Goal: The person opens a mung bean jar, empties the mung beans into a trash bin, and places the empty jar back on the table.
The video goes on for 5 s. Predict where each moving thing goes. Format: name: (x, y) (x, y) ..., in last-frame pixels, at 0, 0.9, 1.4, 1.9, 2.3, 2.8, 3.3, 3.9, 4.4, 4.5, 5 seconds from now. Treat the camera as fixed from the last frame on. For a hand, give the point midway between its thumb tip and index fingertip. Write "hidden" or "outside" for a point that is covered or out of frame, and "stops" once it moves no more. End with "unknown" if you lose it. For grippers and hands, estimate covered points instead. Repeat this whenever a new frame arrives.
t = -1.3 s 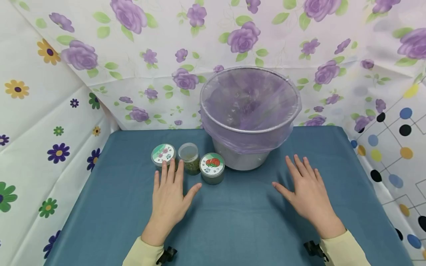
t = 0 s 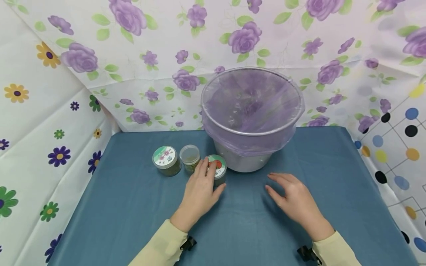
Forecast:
clear plastic jar of mung beans: (218, 176) (218, 176) (222, 180) (230, 183) (241, 185) (245, 183) (244, 182) (243, 183) (241, 181) stops
jar lid with red tomato label: (216, 166) (218, 170) (223, 174) (236, 179) (251, 180) (255, 178) stops
left hand: (218, 171) (217, 168) (218, 173) (230, 179) (241, 181) stops
right hand: (263, 181) (258, 182) (259, 182) (258, 176) (245, 176) stops

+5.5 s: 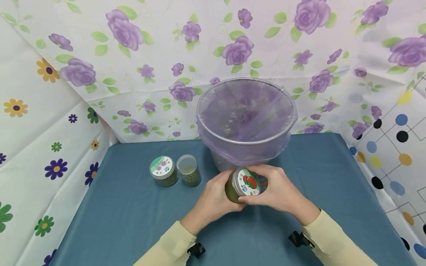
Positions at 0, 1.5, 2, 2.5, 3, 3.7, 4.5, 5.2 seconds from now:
jar lid with red tomato label: (248, 183) (246, 192) (243, 183) (248, 186) stops
left hand: (240, 184) (238, 194) (234, 186) stops
right hand: (239, 182) (235, 193) (235, 183) (239, 185) (239, 180) stops

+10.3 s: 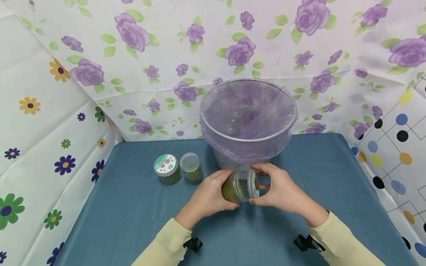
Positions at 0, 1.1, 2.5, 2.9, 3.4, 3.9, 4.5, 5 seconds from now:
clear plastic jar of mung beans: (236, 188) (226, 182) (225, 183) (225, 184) (224, 184) (223, 183) (209, 175) (204, 172)
jar lid with red tomato label: (254, 184) (305, 159) (316, 167) (320, 168) stops
left hand: (234, 186) (223, 181) (223, 183) (223, 183) (222, 183) (222, 182) (208, 175) (204, 172)
right hand: (246, 181) (298, 154) (311, 164) (316, 165) (316, 170) (317, 168) (318, 139) (294, 105)

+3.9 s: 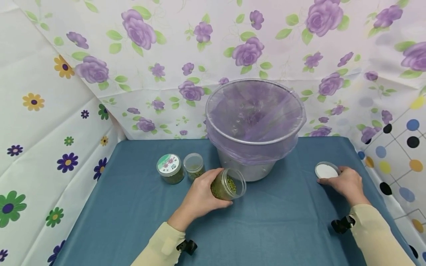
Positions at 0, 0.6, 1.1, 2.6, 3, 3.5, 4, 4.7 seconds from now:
clear plastic jar of mung beans: (228, 185) (214, 177) (209, 173) (175, 126) (184, 104) (195, 98) (201, 97) (205, 96)
left hand: (226, 184) (213, 176) (208, 173) (179, 128) (185, 107) (193, 101) (197, 99) (201, 97)
right hand: (323, 172) (325, 142) (303, 107) (296, 110) stops

